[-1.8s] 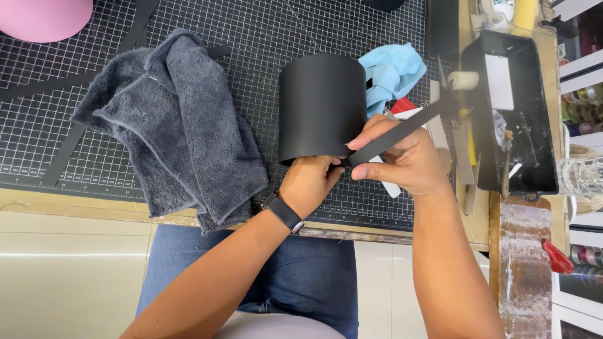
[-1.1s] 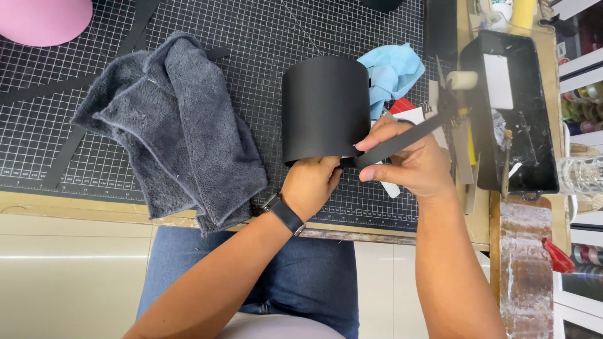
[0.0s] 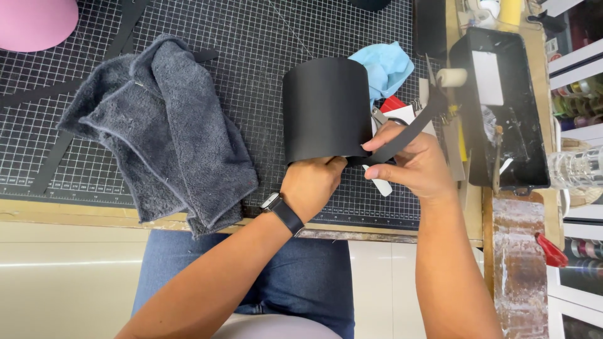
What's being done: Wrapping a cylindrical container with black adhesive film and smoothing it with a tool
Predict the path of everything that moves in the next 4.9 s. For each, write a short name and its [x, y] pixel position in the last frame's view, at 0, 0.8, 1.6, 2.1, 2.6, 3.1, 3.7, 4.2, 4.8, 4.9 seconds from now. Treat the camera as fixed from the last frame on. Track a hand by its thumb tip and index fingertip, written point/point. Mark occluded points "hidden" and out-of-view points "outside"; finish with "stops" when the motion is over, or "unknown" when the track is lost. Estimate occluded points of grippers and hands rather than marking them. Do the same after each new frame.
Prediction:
black cylindrical container: [327, 111] [329, 111] [330, 113] [292, 110] [293, 109] stops
black adhesive film strip: [403, 139] [410, 146] [311, 166] [275, 159] [268, 158] [275, 167] [281, 171] stops
left hand: [338, 165]/[342, 162] [345, 163]/[340, 159] [337, 168]/[352, 154] [289, 168]/[306, 153] [299, 174]/[315, 154] [304, 166]/[317, 158] [302, 161]/[307, 169] [305, 178]/[320, 163] [313, 175]/[322, 176] [319, 177]/[322, 169]
right hand: [365, 176]/[369, 146] [367, 178]/[372, 146] [337, 87]/[344, 57] [317, 86]/[326, 61] [320, 86]/[329, 62] [322, 87]/[332, 61] [323, 89]/[333, 63] [326, 90]/[335, 65] [331, 91]/[339, 68] [330, 88]/[341, 65]

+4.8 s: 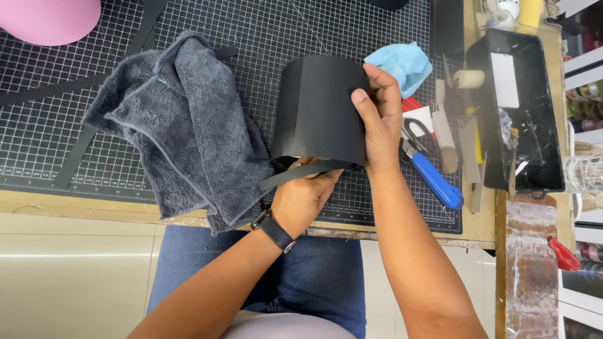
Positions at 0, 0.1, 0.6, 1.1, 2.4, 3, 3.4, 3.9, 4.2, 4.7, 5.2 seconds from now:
left hand: [334, 176]/[343, 176] [339, 177]/[342, 169] [341, 174]/[344, 167] [339, 158]/[338, 164] [338, 155]/[336, 160] [334, 162]/[336, 166] [319, 165]/[329, 161] [334, 170]/[336, 160] [330, 171]/[334, 163] [337, 179]/[336, 166] [339, 159]/[339, 159]
right hand: [358, 93]/[366, 69] [357, 89]/[368, 66] [364, 91]/[371, 70] [364, 89]/[372, 69] [366, 90]/[372, 68] stops

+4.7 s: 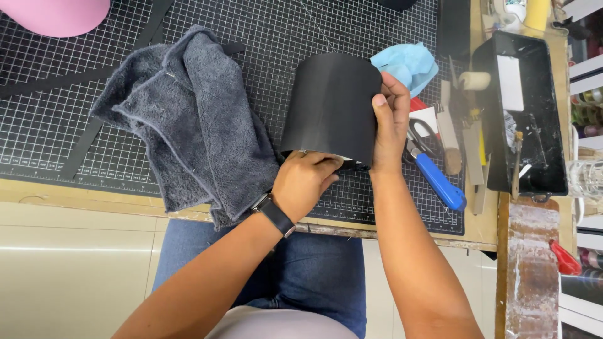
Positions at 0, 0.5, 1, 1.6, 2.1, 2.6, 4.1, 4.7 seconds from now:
left hand: [341, 177]/[340, 164] [344, 157]/[345, 157] [338, 157]/[341, 155] [340, 159]/[342, 157] [349, 163]/[350, 160] [354, 167]/[354, 164] [321, 166]/[331, 156] [328, 167]/[331, 160]

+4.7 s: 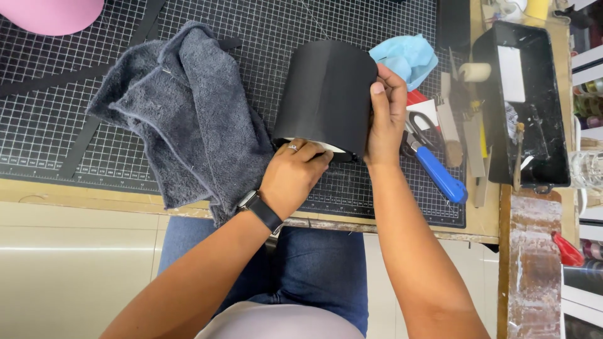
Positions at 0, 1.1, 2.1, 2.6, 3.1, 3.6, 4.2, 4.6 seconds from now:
left hand: [327, 163]/[330, 155] [347, 163]/[346, 152] [350, 161]/[353, 151] [358, 163]/[355, 153] [350, 172]/[338, 148] [303, 138]/[275, 82] [333, 167]/[355, 126] [308, 169]/[324, 153]
right hand: [378, 84]/[380, 67] [380, 85]/[378, 70] [382, 85]/[379, 70] [381, 86]/[380, 70] [379, 87]/[383, 70] [395, 92]/[387, 76] [364, 84]/[368, 54] [366, 86]/[371, 56]

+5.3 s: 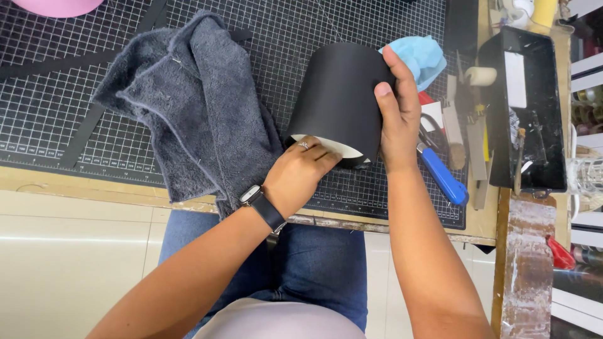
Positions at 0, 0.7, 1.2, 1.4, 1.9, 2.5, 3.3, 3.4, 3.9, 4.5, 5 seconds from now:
black cylindrical container: [339, 104] [340, 104] [341, 105] [342, 106] [342, 105] [341, 105] [344, 105] [344, 104] [347, 107] [343, 102] [337, 92]
left hand: [325, 164]/[340, 155] [323, 163]/[335, 156] [326, 167]/[330, 165] [323, 166]/[334, 162] [328, 166]/[336, 165] [346, 166]/[350, 167] [355, 170]/[361, 162] [358, 171]/[363, 163] [365, 174]/[369, 165] [313, 111]/[304, 73] [351, 112]/[338, 31]
right hand: [382, 85]/[389, 54] [383, 86]/[389, 56] [386, 88]/[392, 56] [386, 89]/[392, 58] [390, 90]/[395, 59] [388, 89]/[394, 58] [390, 91]/[397, 59] [391, 91]/[397, 59] [395, 95]/[400, 62] [388, 88]/[392, 58] [459, 133]/[463, 126]

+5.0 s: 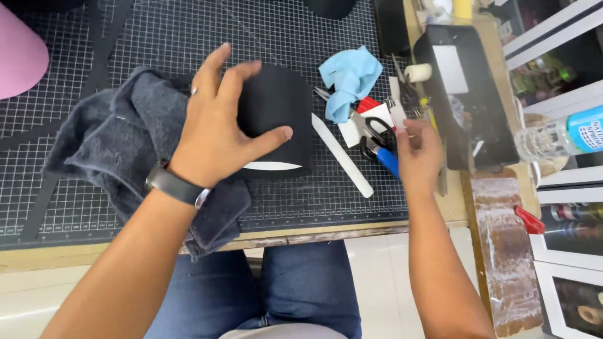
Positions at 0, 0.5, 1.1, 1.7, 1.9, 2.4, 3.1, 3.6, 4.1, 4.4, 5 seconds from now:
black cylindrical container: [269, 121] [276, 123] [271, 129] [268, 130] [267, 130] [276, 122] [282, 108] [295, 97] [296, 97] [298, 93] [291, 116]
white bone folder tool: [341, 155] [341, 155] [364, 159] [285, 200] [284, 199] [304, 187] [336, 164] [329, 163] [355, 143] [348, 150] [335, 163]
left hand: [287, 136]/[256, 68] [289, 122]/[268, 58] [286, 121]/[283, 92] [282, 123]/[288, 102] [279, 126]/[284, 104] [297, 111]/[297, 95] [336, 93]/[319, 81] [351, 79]/[327, 84] [352, 81]/[324, 87] [358, 77]/[329, 78] [338, 99]/[330, 90]
right hand: [403, 131]/[405, 124] [382, 144]/[380, 142] [386, 185]/[382, 177] [303, 228]/[296, 202] [302, 228]/[295, 201] [317, 212]/[311, 192] [345, 188]/[346, 165] [342, 189]/[340, 164] [364, 169]/[366, 146] [357, 174]/[357, 152] [348, 187]/[348, 164]

